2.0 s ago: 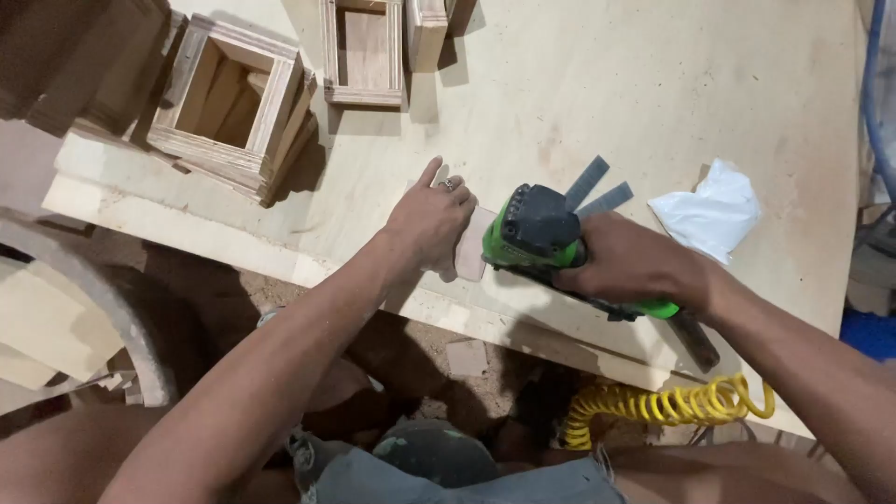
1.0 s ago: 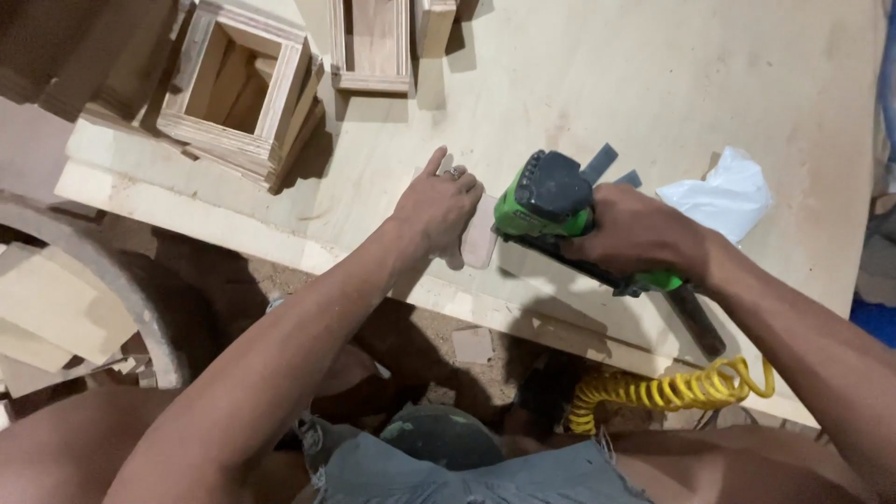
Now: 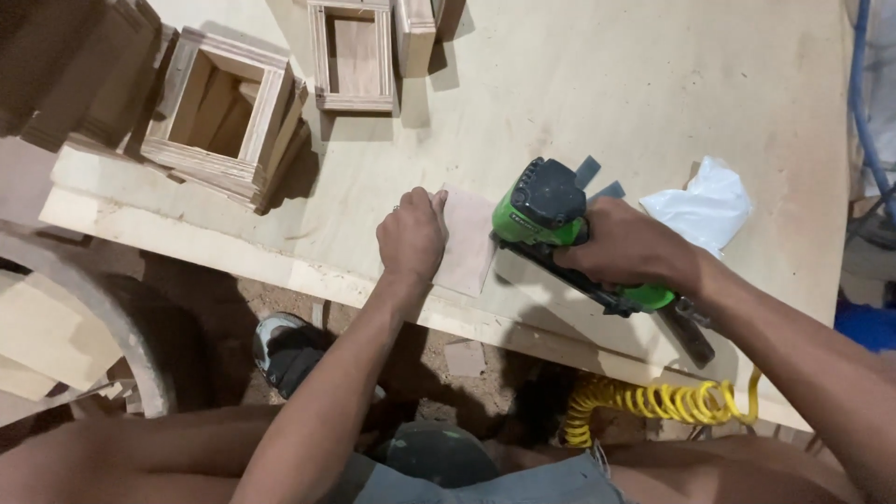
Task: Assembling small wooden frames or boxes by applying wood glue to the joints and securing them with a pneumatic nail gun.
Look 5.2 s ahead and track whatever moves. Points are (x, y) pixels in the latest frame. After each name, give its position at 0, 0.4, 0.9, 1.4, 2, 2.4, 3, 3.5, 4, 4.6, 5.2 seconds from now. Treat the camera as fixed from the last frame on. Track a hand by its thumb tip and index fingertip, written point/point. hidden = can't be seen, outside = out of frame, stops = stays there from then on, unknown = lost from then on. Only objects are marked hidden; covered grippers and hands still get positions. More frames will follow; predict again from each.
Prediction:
green pneumatic nail gun: (566, 231) (559, 227) (557, 246) (569, 260) (694, 278) (642, 238) (623, 218) (610, 238) (606, 234) (590, 260) (745, 288)
small plywood box with pinkish base: (461, 242) (462, 241) (462, 240) (461, 246) (497, 225) (498, 223) (500, 219) (501, 220) (500, 218) (503, 219) (513, 220)
left hand: (443, 194)/(424, 215) (443, 194)/(425, 218) (444, 194)/(427, 216) (450, 198)/(433, 183) (514, 252)/(498, 148) (492, 236)/(477, 182) (494, 233)/(478, 189) (494, 234)/(476, 191) (493, 233)/(475, 192) (492, 233)/(477, 192) (534, 282)/(486, 187)
right hand: (543, 259)/(571, 271) (548, 264)/(568, 270) (545, 279)/(571, 276) (553, 285)/(569, 270) (641, 297)/(651, 263) (595, 254)/(599, 249) (597, 247)/(613, 241) (581, 270)/(595, 277) (579, 265)/(616, 291) (575, 295)/(595, 303) (684, 303)/(694, 262)

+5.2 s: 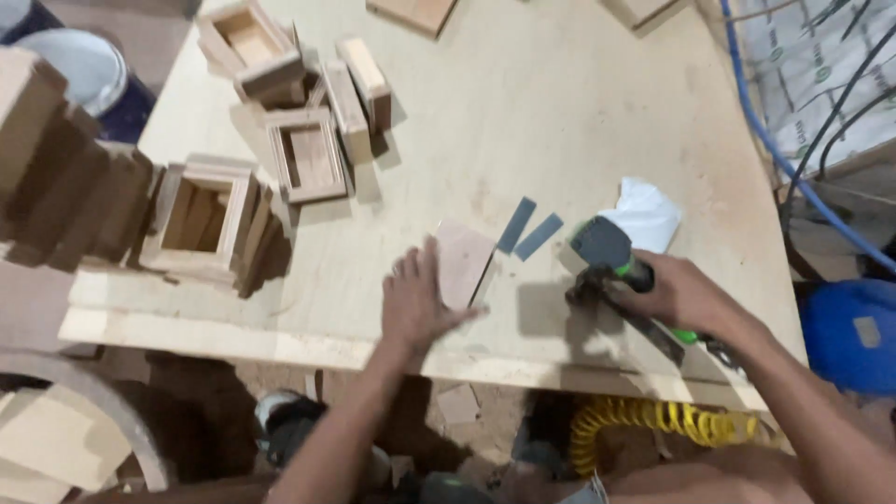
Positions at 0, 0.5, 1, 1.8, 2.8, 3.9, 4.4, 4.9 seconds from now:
green pneumatic nail gun: (626, 277) (779, 295) (732, 316) (747, 283) stops
small plywood box with pinkish base: (456, 263) (436, 256) (433, 270) (544, 310) (534, 282) (350, 154) (308, 158) (327, 136)
left hand: (485, 313)/(430, 240) (376, 260)/(425, 257) (444, 317)/(398, 225) (493, 362)/(526, 268) (455, 231)/(498, 235) (351, 188)/(342, 192) (323, 179)/(281, 196) (337, 162)/(296, 164)
right hand: (604, 303)/(613, 269) (753, 304)/(781, 290) (702, 333)/(753, 306) (552, 340)/(564, 254) (589, 273)/(575, 237) (588, 279)/(600, 233) (585, 310)/(579, 286) (596, 304)/(599, 274)

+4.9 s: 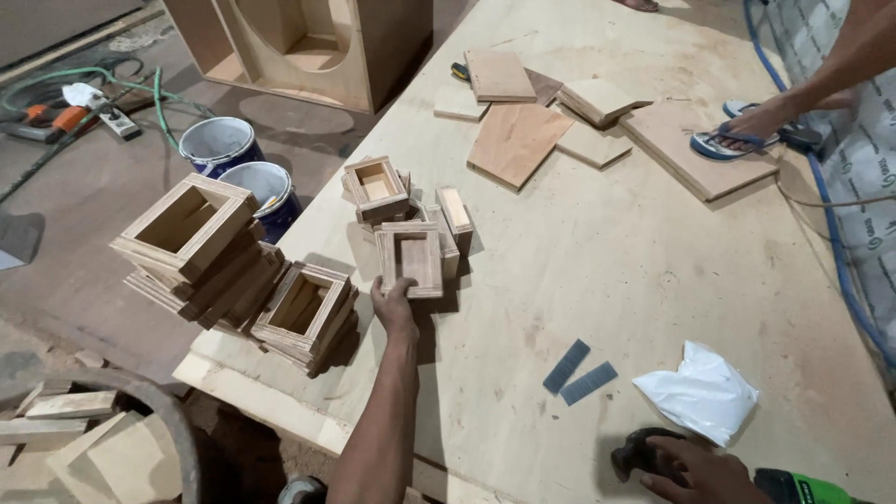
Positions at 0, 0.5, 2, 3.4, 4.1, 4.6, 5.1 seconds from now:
small plywood box with pinkish base: (410, 259) (393, 323) (422, 337) (428, 341) (440, 354) (434, 285) (435, 266)
small plywood box: (402, 268) (402, 268) hidden (441, 370) (443, 370) (428, 296) (431, 274)
small plywood box: (442, 238) (442, 238) (442, 238) hidden (441, 340) (437, 274) (440, 258)
small pale plywood box: (455, 218) (455, 218) (470, 300) (451, 304) (432, 310) (423, 233) (410, 206)
left hand: (413, 281)/(382, 276) (386, 335)/(380, 348) (433, 351)/(391, 355) (393, 354)/(407, 333) (389, 346)/(409, 333) (393, 197)/(419, 223) (365, 170)/(358, 189)
right hand: (642, 475)/(650, 440) (622, 472)/(625, 459) (480, 297)/(481, 300) (467, 310)/(490, 295) (448, 315)/(459, 299) (441, 226)/(439, 242) (470, 175)/(486, 191)

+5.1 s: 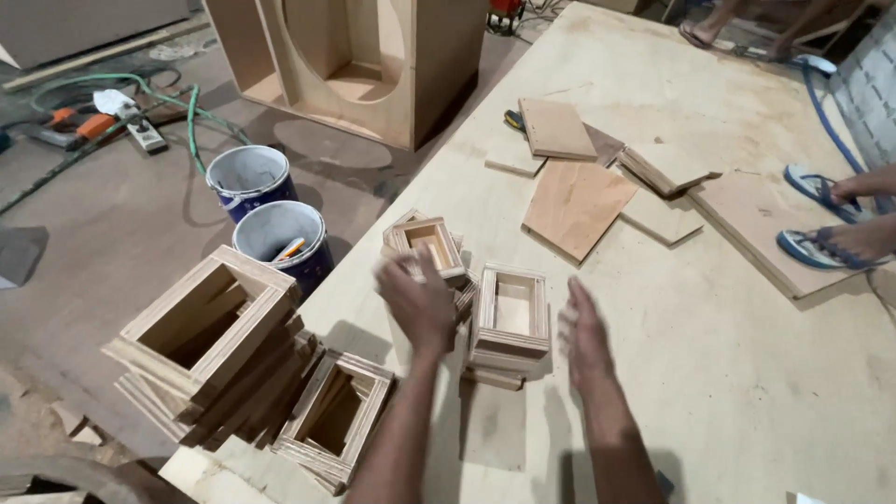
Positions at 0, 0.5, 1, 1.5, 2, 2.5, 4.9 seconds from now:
small plywood box with yellowish base: (431, 249) (434, 248) (457, 202) (523, 275) (525, 273) (517, 288) (517, 288)
small plywood box: (436, 308) (436, 308) (436, 308) (436, 308) (436, 308) (437, 295) (471, 272)
left hand: (429, 243)/(414, 260) (429, 281)/(418, 275) (474, 179)/(443, 235) (531, 230)/(508, 288) (521, 238)/(484, 276) (450, 335)/(416, 267) (475, 260)/(468, 257)
right hand: (568, 273)/(572, 283) (428, 253)/(479, 261) (454, 205)/(480, 224) (543, 262)/(553, 283) (552, 248)/(563, 267) (576, 405)/(602, 396) unknown

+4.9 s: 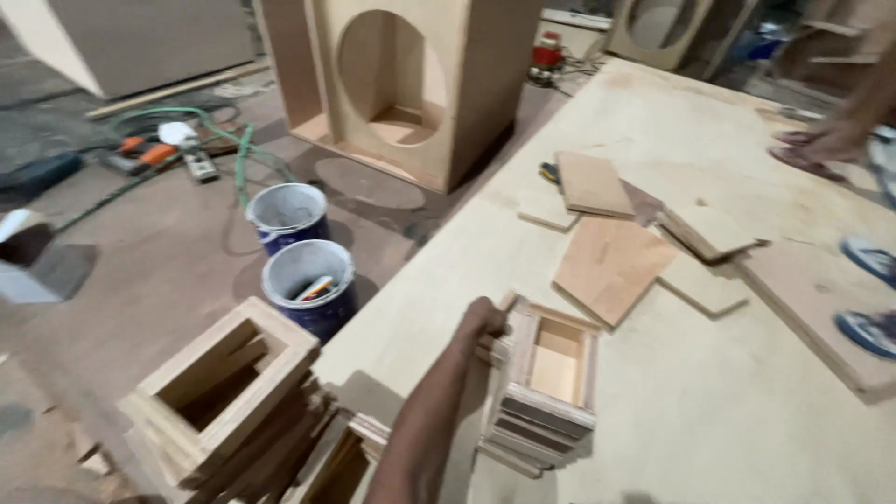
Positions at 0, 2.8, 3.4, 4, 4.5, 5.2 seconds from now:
small plywood box with pinkish base: (518, 451) (518, 451) (518, 451) (518, 451) (501, 444) (413, 354)
small plywood box: (511, 463) (511, 463) (511, 463) (511, 463) (497, 458) (412, 367)
small plywood box: (525, 440) (525, 440) (525, 440) (525, 440) (506, 431) (417, 342)
small pale plywood box: (532, 427) (532, 427) (532, 427) (532, 427) (513, 419) (421, 327)
small plywood box with yellowish base: (554, 363) (554, 363) (554, 363) (547, 429) (528, 378) (430, 291)
small plywood box: (497, 336) hidden (542, 390) (570, 439) (537, 363) (432, 270)
small plywood box: hidden (439, 291) (576, 348) (589, 373) (556, 319) (442, 231)
left hand: (502, 322)/(494, 317) (440, 272)/(411, 274) (585, 298)/(544, 323) (570, 285)/(564, 308) (467, 351)/(481, 347) (396, 258)/(416, 266)

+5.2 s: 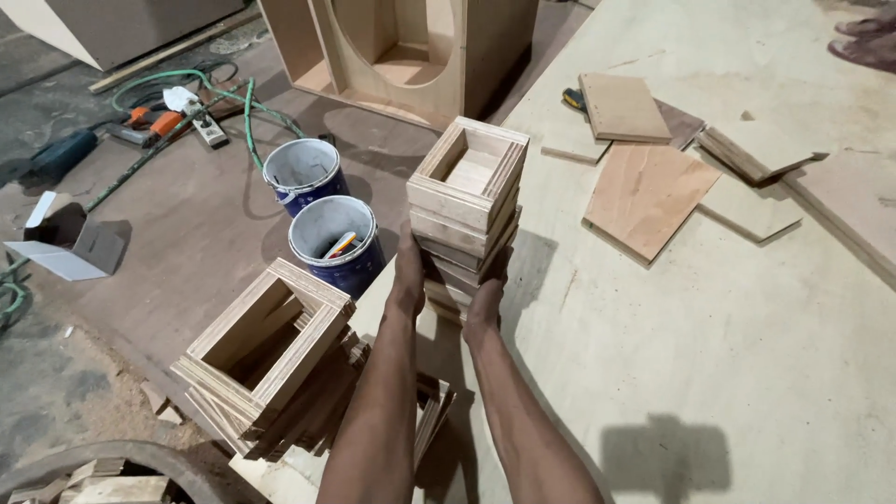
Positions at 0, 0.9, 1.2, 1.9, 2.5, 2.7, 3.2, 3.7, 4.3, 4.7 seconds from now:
small plywood box: (448, 314) (460, 323) stops
small plywood box with yellowish base: (461, 235) (474, 251) stops
small plywood box: (462, 213) (473, 227) stops
small plywood box: (469, 168) (476, 209) stops
left hand: (421, 204)/(442, 211) (493, 329)/(452, 262) (341, 368)/(285, 309) outside outside outside outside outside outside outside
right hand: (511, 259)/(500, 268) (629, 462)/(630, 434) outside outside outside outside outside outside outside outside

